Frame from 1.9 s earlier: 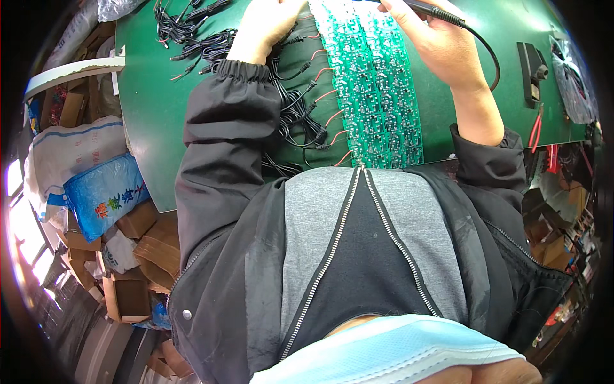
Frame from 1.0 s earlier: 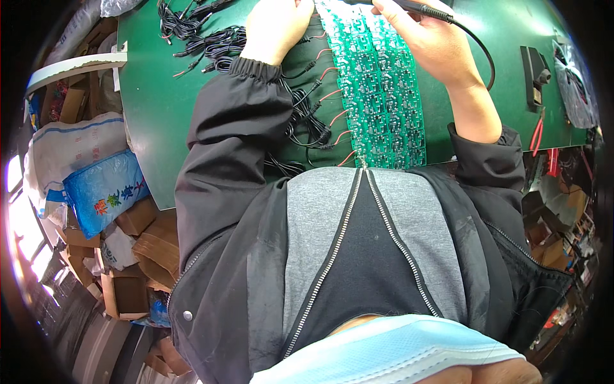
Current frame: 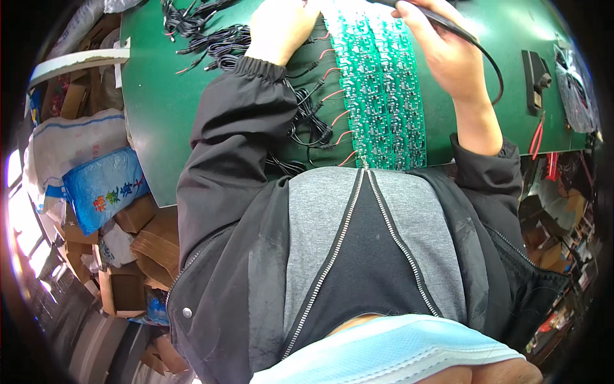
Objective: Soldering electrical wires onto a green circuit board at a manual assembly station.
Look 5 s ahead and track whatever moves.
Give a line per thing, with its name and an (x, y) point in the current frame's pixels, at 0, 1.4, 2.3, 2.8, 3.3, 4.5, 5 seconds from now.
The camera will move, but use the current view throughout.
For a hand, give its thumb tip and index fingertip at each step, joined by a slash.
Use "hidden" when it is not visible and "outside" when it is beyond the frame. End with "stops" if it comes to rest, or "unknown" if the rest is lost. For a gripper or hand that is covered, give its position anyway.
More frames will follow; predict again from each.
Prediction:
black soldering iron: (414, 9) (454, 71) (457, 68) (455, 68) (459, 71) stops
bundled black cable with red lead: (221, 40) (242, 35) stops
bundled black cable with red lead: hidden (138, 93) (169, 108) (179, 94) (185, 47) stops
bundled black cable with red lead: hidden hidden hidden hidden hidden (173, 17) (152, 64)
left hand: outside (131, 38)/(135, 34) (175, 68)/(176, 63) (141, 57)/(146, 56) (173, 77)/(166, 72) (182, 19)/(168, 24) (156, 44)/(146, 51)
right hand: (402, 15)/(396, 1) (457, 86)/(459, 73) stops

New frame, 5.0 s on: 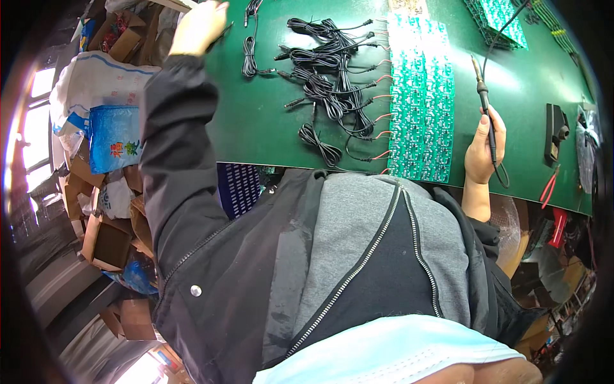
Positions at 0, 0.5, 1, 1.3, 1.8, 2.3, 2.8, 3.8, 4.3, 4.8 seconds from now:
black soldering iron: (485, 102) (484, 101) (483, 99) (485, 101) (486, 104) (483, 135) (444, 135) (484, 198) (463, 215) (460, 212)
bundled black cable with red lead: (219, 33) (251, 4) (243, 22) (235, 44) (244, 51) (355, 102) (379, 119) (371, 125) stops
left hand: (228, 16)/(217, 20) (248, 3)/(249, 9) (246, 26)/(232, 28) outside/(230, 3) (273, 12)/(269, 13) (401, 138)/(400, 129) (409, 161)/(412, 152) (415, 170)/(411, 162) (411, 173)/(411, 169) (411, 175)/(413, 170)
right hand: (483, 116)/(487, 105) (484, 115)/(488, 104) (483, 117)/(487, 106) (484, 116)/(489, 107) (483, 113)/(488, 105) (471, 143)/(480, 130) (425, 162)/(443, 137) (494, 217)/(493, 205) (475, 228)/(474, 216) (474, 224)/(472, 214)

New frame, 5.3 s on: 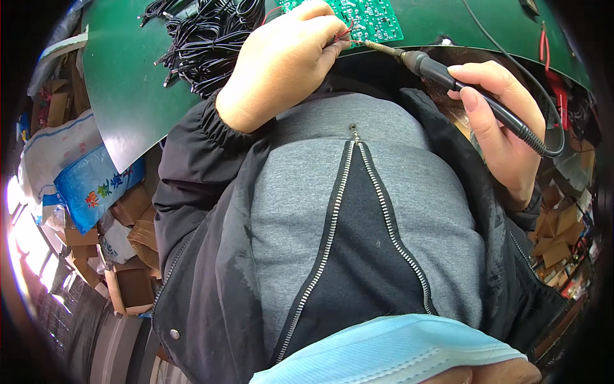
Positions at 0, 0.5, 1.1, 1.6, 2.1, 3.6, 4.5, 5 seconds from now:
black soldering iron: (437, 73) (452, 68) (448, 64) (441, 62) (448, 58) (467, 22) (463, 22) (462, 26)
left hand: (338, 46)/(337, 39) (339, 46)/(336, 39) (346, 38)/(334, 34) (347, 37)/(332, 36) (345, 38)/(331, 35) outside outside (304, 5)/(294, 10)
right hand: (468, 92)/(457, 72) (478, 90)/(468, 69) (483, 87)/(472, 66) (474, 78)/(463, 61) (477, 80)/(462, 60) (508, 48)/(490, 25) (495, 44)/(482, 22) (494, 46)/(480, 25)

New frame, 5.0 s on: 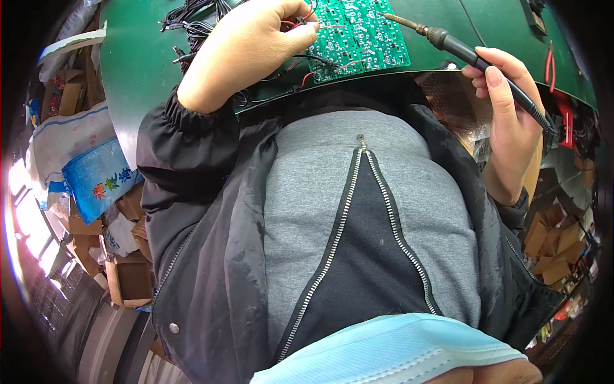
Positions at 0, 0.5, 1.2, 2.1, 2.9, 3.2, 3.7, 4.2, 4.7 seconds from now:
black soldering iron: (460, 50) (445, 68) (436, 64) (444, 64) (435, 73) (438, 74) (434, 73) (446, 65) (463, 46)
bundled black cable with red lead: (197, 12) (241, 12) (244, 13) (243, 13) (246, 13) (248, 13) (246, 14) (245, 14) hidden
left hand: (315, 28)/(306, 32) (342, 33)/(327, 30) (346, 35)/(332, 35) (344, 36)/(330, 35) (349, 43)/(340, 39) (352, 42)/(342, 41) (354, 41)/(344, 40) (348, 44)/(338, 38) (328, 14)/outside
right hand: (490, 69)/(478, 48) (474, 87)/(465, 68) (466, 80)/(454, 60) (476, 84)/(465, 64) (463, 92)/(451, 73) (467, 92)/(454, 71) (462, 91)/(448, 72) (480, 85)/(467, 65) (495, 70)/(482, 49)

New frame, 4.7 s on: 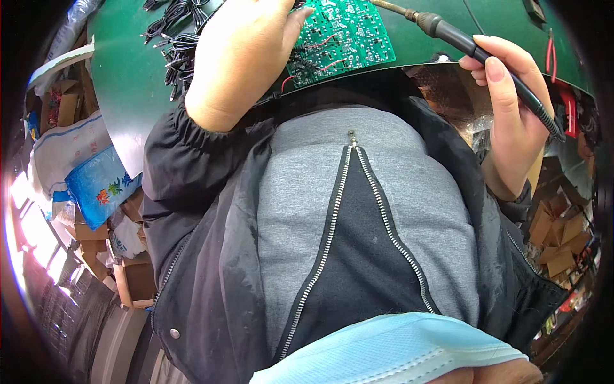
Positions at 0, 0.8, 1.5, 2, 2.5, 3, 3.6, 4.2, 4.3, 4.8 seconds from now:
black soldering iron: (456, 36) (458, 20) (460, 26) (456, 22) (449, 8) outside outside (439, 10) (428, 25) (407, 25)
bundled black cable with red lead: hidden (168, 21) (217, 37) (172, 13) (100, 43) (212, 10) (224, 10) (216, 14) stops
left hand: (305, 12)/outside (286, 28)/(279, 24) outside/(225, 14) outside unknown
right hand: (492, 62)/(477, 39) (498, 46)/(481, 24) (498, 49)/(483, 28) (491, 43)/(478, 22) (486, 28)/(471, 7) (362, 16)/outside (349, 17)/outside (472, 34)/(459, 10) (467, 38)/(454, 17) (438, 37)/(426, 21)

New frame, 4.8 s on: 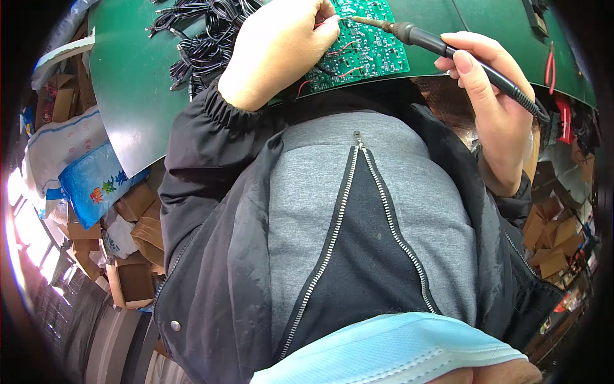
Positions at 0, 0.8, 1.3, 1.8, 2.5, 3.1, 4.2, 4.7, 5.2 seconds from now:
black soldering iron: (430, 41) (449, 36) (437, 51) (434, 48) (449, 39) (464, 45) (439, 43) (428, 41) (426, 40)
bundled black cable with red lead: hidden hidden hidden hidden hidden (178, 4) (212, 18) (218, 12) (223, 6)
left hand: (334, 21)/(323, 18) (336, 21)/(323, 18) (338, 26)/(332, 20) (341, 28)/(332, 24) (340, 29)/(330, 24) (297, 17)/(304, 17) (330, 16)/(318, 12) (332, 18)/(320, 14) (338, 20)/(326, 18)
right hand: (460, 57)/(447, 38) (479, 59)/(471, 32) (466, 69)/(455, 48) (465, 62)/(451, 44) (481, 59)/(473, 35) (496, 69)/(486, 45) (473, 65)/(461, 39) (456, 62)/(446, 39) (455, 58)/(445, 37)

